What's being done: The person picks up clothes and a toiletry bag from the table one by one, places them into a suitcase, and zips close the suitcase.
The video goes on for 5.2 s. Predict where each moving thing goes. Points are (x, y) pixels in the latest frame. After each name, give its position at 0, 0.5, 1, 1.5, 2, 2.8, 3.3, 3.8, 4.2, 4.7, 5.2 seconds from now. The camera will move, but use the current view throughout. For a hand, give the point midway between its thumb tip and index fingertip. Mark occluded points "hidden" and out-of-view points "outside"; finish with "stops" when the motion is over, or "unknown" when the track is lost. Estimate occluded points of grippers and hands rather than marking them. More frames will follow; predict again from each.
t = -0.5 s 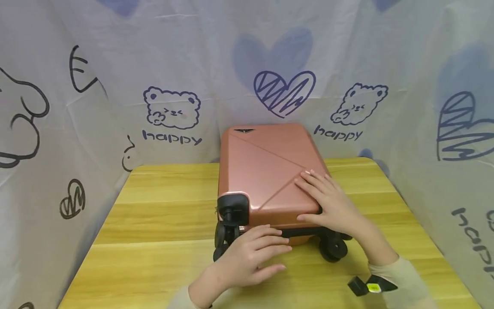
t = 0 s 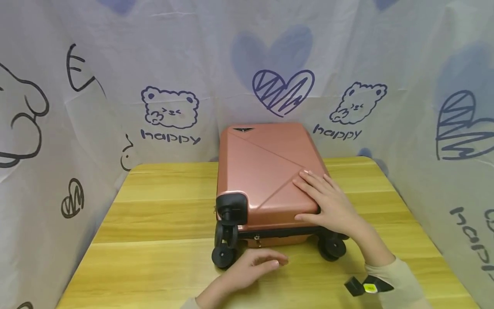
metal suitcase zipper pull: (258, 242) (258, 243) (257, 242) (256, 242) (255, 243) (248, 242) (250, 243) (251, 243) (250, 242) stops
left hand: (280, 257) (266, 246) (261, 240) (253, 243) (251, 243) (243, 243) (248, 245) (254, 244) (254, 245) (248, 244) (242, 241)

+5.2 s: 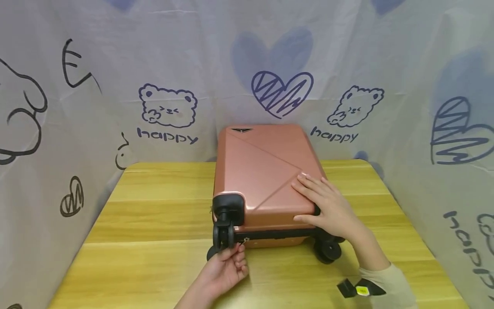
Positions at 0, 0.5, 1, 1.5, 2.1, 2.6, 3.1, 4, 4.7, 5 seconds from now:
metal suitcase zipper pull: (243, 242) (242, 242) (242, 244) (228, 241) (212, 237) (211, 241) (211, 238) (211, 238) (209, 212) (209, 214)
left hand: (238, 242) (237, 242) (237, 243) (218, 240) (210, 234) (212, 238) (211, 233) (209, 233) (204, 208) (205, 209)
right hand: (290, 198) (290, 198) (290, 201) (293, 201) (293, 201) (264, 205) (234, 209) (221, 214) stops

